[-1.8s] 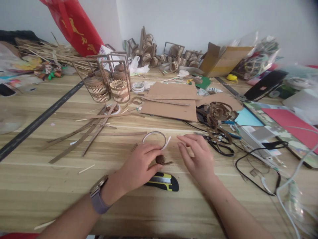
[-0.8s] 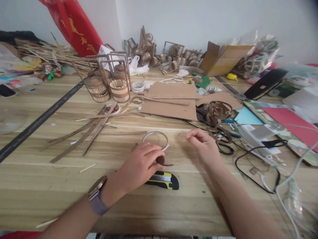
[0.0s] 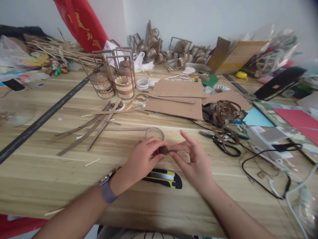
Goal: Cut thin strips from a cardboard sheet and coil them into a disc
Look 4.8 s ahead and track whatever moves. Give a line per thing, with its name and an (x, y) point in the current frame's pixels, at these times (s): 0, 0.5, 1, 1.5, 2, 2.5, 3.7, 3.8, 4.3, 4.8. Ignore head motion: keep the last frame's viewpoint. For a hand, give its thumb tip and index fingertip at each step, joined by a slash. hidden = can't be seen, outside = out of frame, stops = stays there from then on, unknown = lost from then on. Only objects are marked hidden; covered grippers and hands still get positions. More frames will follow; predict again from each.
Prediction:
left hand: (165, 154)/(168, 149) (168, 156)/(170, 148) (172, 158)/(172, 147) (171, 158)/(173, 147) (171, 157)/(174, 146) (171, 160)/(175, 147) (164, 156)/(161, 155) (163, 155)/(162, 156) (161, 155)/(160, 162) (163, 156)/(167, 161)
right hand: (171, 152)/(180, 130) (171, 156)/(180, 138) (181, 147)/(177, 148) (177, 148)/(174, 151) (177, 148)/(174, 151) (177, 149)/(173, 150) (175, 149)/(172, 148) (173, 151)/(170, 151) (172, 154)/(166, 152) (169, 151)/(169, 148)

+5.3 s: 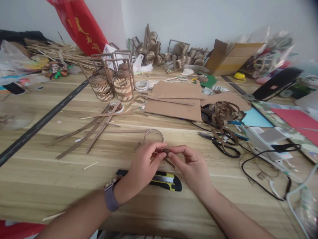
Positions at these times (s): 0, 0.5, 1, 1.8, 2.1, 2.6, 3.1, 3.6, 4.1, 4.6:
coiled cardboard disc: (165, 152) (165, 154) (167, 160) (167, 164) (166, 157) (165, 154) stops
left hand: (164, 153)/(167, 148) (168, 154)/(160, 154) (169, 157)/(150, 155) (171, 163)/(162, 157) (169, 156)/(165, 149) (168, 153)/(166, 148) stops
right hand: (169, 153)/(169, 153) (165, 156)/(163, 152) (163, 164)/(158, 155) (168, 170)/(161, 164) (170, 159)/(165, 149) (170, 155)/(167, 156) stops

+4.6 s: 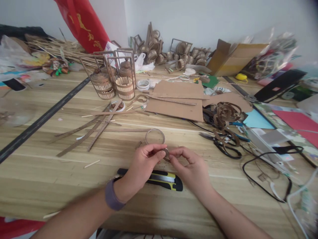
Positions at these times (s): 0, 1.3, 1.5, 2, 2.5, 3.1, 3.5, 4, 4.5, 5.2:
coiled cardboard disc: (166, 153) (170, 161) (166, 155) (162, 149) (165, 152) (170, 161) (171, 164) (175, 163) (174, 168) (138, 138)
small white piece of tape: hidden (174, 147) (182, 147) (177, 146) stops
left hand: (168, 153)/(167, 147) (173, 159)/(168, 148) (170, 154)/(164, 144) (166, 148)/(159, 142) (168, 150)/(159, 148) (173, 161)/(162, 161) (172, 162)/(167, 165) (175, 165)/(173, 154) (179, 175)/(181, 174) (165, 149)/(162, 145)
right hand: (171, 155)/(169, 158) (180, 146)/(180, 150) (186, 144)/(182, 144) (176, 160)/(177, 157) (179, 159)/(176, 161) (176, 160)/(177, 164) (172, 160)/(177, 164) (171, 169)/(170, 158) (176, 173)/(171, 167) (159, 148)/(159, 150)

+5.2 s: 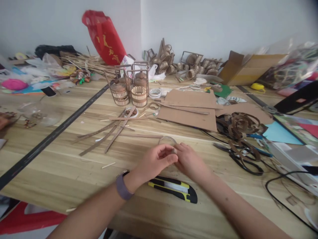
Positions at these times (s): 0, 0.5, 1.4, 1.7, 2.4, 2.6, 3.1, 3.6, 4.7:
coiled cardboard disc: (152, 144) (139, 132) (183, 157) (152, 136) (178, 157) (180, 153) (182, 159) (182, 163) (185, 164)
thin roll of double-sided tape: (167, 143) (187, 141) stops
long thin cardboard strip: (139, 136) (142, 134) (209, 160) (226, 147) (232, 142) (233, 132) (230, 160) (212, 171) hidden
left hand: (180, 157)/(176, 153) (140, 134)/(138, 134) (192, 164)/(188, 156) (155, 139)/(154, 136) (188, 162)/(181, 161) (188, 157)/(182, 158) (190, 164)/(186, 165) (188, 162)/(189, 159) (190, 165)/(192, 162)
right hand: (171, 156)/(171, 158) (188, 151)/(185, 144) (196, 156)/(188, 154) (221, 139)/(212, 142) (228, 140)/(214, 139) (193, 157)/(196, 166) (197, 157)/(187, 154) (193, 163)/(187, 159) (189, 167)/(187, 164)

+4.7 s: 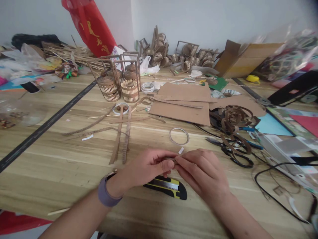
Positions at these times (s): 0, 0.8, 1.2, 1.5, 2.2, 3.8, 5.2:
coiled cardboard disc: (173, 161) (175, 167) (177, 167) (177, 164) (174, 167) (175, 171) (172, 157)
long thin cardboard strip: hidden hidden hidden (187, 168) (193, 156) (189, 154) (224, 136)
left hand: (177, 163)/(182, 158) (176, 171)/(184, 152) (177, 171)/(183, 146) (182, 172)/(177, 158) (182, 175)/(183, 169) (180, 184)/(184, 175) (174, 157)/(172, 152)
right hand: (177, 164)/(175, 161) (182, 170)/(174, 167) (180, 169)/(175, 166) (184, 168)/(181, 164) (180, 172)/(184, 188) (186, 176)/(177, 172) (180, 157)/(179, 157)

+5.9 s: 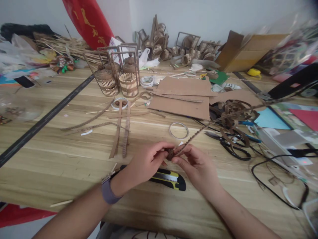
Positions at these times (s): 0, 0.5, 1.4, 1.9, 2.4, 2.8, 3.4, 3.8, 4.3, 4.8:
coiled cardboard disc: (170, 154) (169, 154) (168, 154) (172, 159) (169, 161) (172, 166) (166, 155) (173, 166) (173, 168) (168, 158)
thin roll of double-sided tape: (179, 131) (179, 131) (179, 131) (179, 131) (167, 137) (173, 140) (164, 131) (175, 140) (175, 142) (166, 134)
long thin cardboard strip: (221, 118) (228, 135) (232, 178) (240, 181) (234, 182) (237, 196) (241, 178) (243, 209) (240, 204) (249, 176)
left hand: (167, 153)/(176, 148) (176, 162)/(180, 150) (171, 162)/(178, 148) (174, 166)/(178, 159) (170, 168)/(174, 158) (174, 172)/(177, 164) (168, 158)/(172, 150) (175, 172)/(178, 163) (176, 175)/(179, 167) (170, 163)/(173, 153)
right hand: (172, 156)/(175, 158) (173, 156)/(173, 161) (174, 157)/(172, 157) (179, 139)/(177, 136) (176, 149)/(172, 146) (192, 137)/(192, 127) (199, 130)/(200, 126) (197, 134)/(195, 128) (190, 141)/(191, 131) (192, 140)/(192, 141)

